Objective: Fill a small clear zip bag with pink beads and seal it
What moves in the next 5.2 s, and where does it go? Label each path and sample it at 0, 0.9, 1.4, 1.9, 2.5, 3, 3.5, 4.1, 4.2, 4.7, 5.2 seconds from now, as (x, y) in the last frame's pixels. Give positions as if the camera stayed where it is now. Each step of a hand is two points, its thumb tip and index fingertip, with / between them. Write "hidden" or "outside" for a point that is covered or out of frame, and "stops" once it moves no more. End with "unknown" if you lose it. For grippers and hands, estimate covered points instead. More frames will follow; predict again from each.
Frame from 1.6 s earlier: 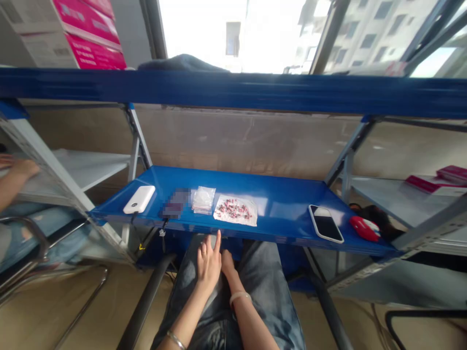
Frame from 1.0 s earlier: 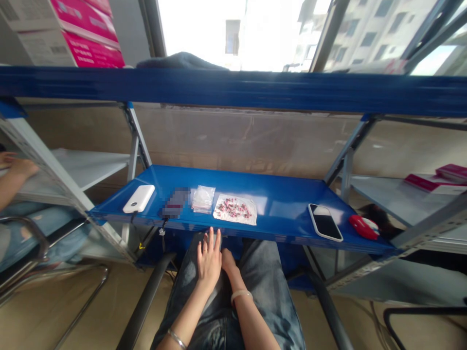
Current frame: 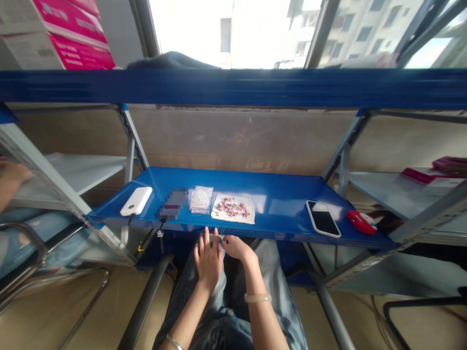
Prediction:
small clear zip bag: hidden hidden hidden (200, 199) (194, 194) (218, 217) (226, 224) (222, 227) (223, 228) (224, 228) (228, 234)
right hand: (224, 243)/(221, 246) (226, 241)/(223, 245) (226, 234)/(224, 241) (224, 229)/(220, 234) (222, 223)/(219, 224) (228, 214)/(226, 220) (225, 221)/(226, 231) (222, 221)/(223, 237) (222, 223)/(224, 238) (227, 223)/(227, 233) (229, 223)/(229, 231)

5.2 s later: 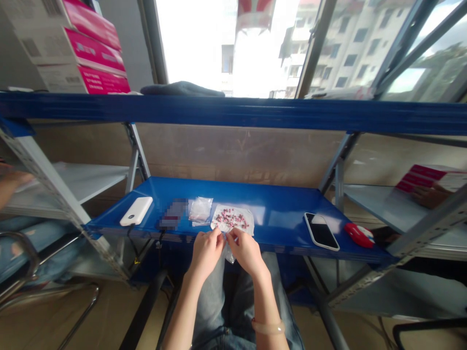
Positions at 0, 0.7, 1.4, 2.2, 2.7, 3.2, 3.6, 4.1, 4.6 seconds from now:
small clear zip bag: (227, 246) (234, 246) (226, 241) (221, 236) (221, 243) (212, 238) (214, 238) (215, 239) (219, 241)
right hand: (228, 235)/(228, 243) (240, 239)/(241, 247) (228, 232)/(229, 244) (226, 236)/(222, 234) (224, 248)/(224, 236) (248, 228)/(245, 223) (243, 228)/(243, 226) stops

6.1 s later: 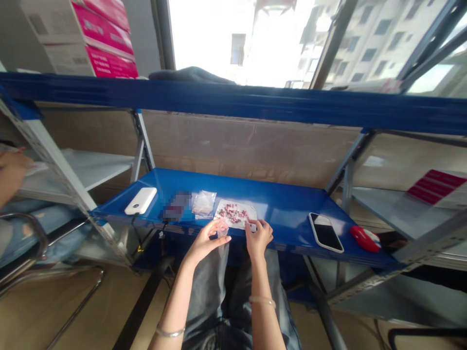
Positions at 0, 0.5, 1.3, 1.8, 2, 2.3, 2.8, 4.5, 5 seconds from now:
small clear zip bag: (221, 230) (222, 232) (224, 231) (222, 231) (221, 232) (222, 229) (225, 231) (211, 232) (210, 235)
left hand: (229, 237)/(225, 221) (229, 239)/(227, 222) (230, 240)/(228, 223) (228, 236)/(227, 221) (227, 236)/(226, 220) (228, 236)/(226, 219) (232, 237)/(230, 221) (215, 230)/(218, 218) (215, 228)/(218, 219)
right hand: (247, 224)/(248, 222) (250, 224)/(248, 224) (230, 225)/(228, 227) (251, 224)/(253, 224) (251, 222)/(253, 224) (251, 220)/(252, 223) (231, 220)/(232, 222) (221, 219)/(223, 220) (234, 221)/(234, 218)

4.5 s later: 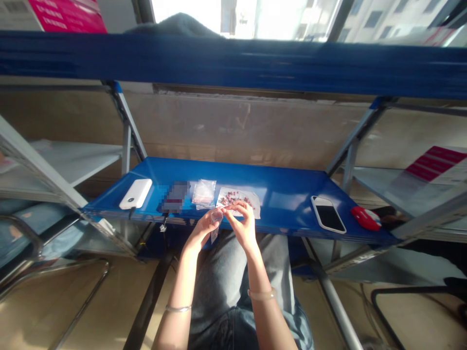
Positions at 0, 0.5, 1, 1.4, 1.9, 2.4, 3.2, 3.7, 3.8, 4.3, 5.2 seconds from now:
left hand: (219, 222)/(220, 208) (218, 219)/(221, 209) (216, 219)/(220, 208) (216, 219)/(220, 209) (216, 221)/(220, 210) (217, 219)/(221, 209) (209, 216)/(214, 208) (213, 216)/(219, 212) (213, 215)/(219, 213) (208, 208)/(229, 215) (222, 212)/(226, 211)
right hand: (225, 209)/(226, 210) (237, 210)/(237, 207) (238, 210)/(236, 210) (238, 209)/(238, 211) (238, 209)/(236, 210) (225, 210)/(223, 209) (224, 208)/(225, 208) (220, 211)/(219, 211) (218, 212)/(217, 213) (227, 215)/(222, 214) (235, 210)/(234, 213)

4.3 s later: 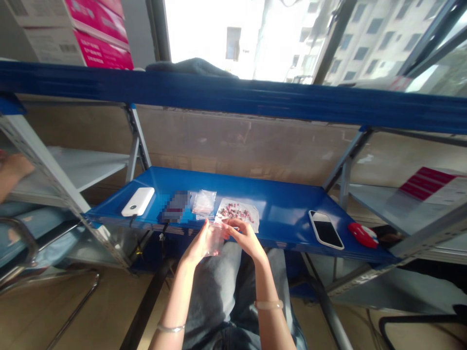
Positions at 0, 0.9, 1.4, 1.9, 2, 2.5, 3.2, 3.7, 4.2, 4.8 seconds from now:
small clear zip bag: (215, 239) (223, 234) (224, 232) (221, 232) (221, 232) (221, 234) (223, 234) (220, 233) (224, 233) (228, 234)
left hand: (208, 218)/(228, 226) (222, 223)/(226, 223) (217, 221)/(216, 223) (214, 221)/(214, 224) (215, 221)/(214, 223) (216, 224)/(216, 224) (219, 225)/(220, 225) (217, 224)/(218, 224) (220, 225)/(220, 225) (223, 225)/(223, 224)
right hand: (226, 225)/(222, 225) (234, 222)/(233, 225) (235, 222)/(233, 225) (230, 222)/(229, 224) (230, 222)/(228, 224) (225, 225)/(224, 227) (226, 223)/(223, 226) (222, 226)/(220, 226) (224, 225)/(222, 226) (226, 223)/(224, 225)

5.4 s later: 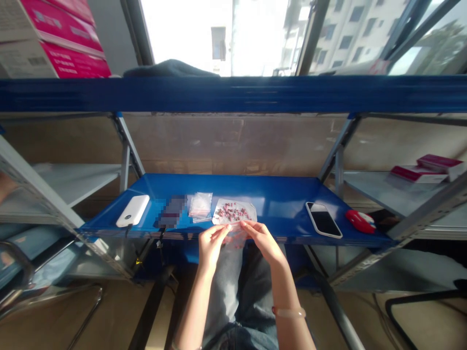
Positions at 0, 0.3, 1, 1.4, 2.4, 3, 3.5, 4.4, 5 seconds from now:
small clear zip bag: (235, 236) (271, 229) (271, 217) (273, 215) (256, 187) (257, 185) (257, 185) (258, 186) (261, 186)
left hand: (232, 226)/(231, 225) (262, 227)/(258, 213) (272, 246)/(273, 226) (265, 251)/(269, 231) (250, 248)/(252, 231) (252, 243)/(256, 225) (224, 223)/(224, 218) (197, 209)/(194, 204) (191, 212)/(183, 207)
right hand: (243, 222)/(235, 227) (274, 212)/(268, 214) (274, 229)/(267, 222) (270, 228)/(266, 220) (256, 194)/(260, 188) (250, 204)/(260, 190) (252, 199)/(262, 191) (260, 190)/(263, 186) (201, 220)/(210, 212)

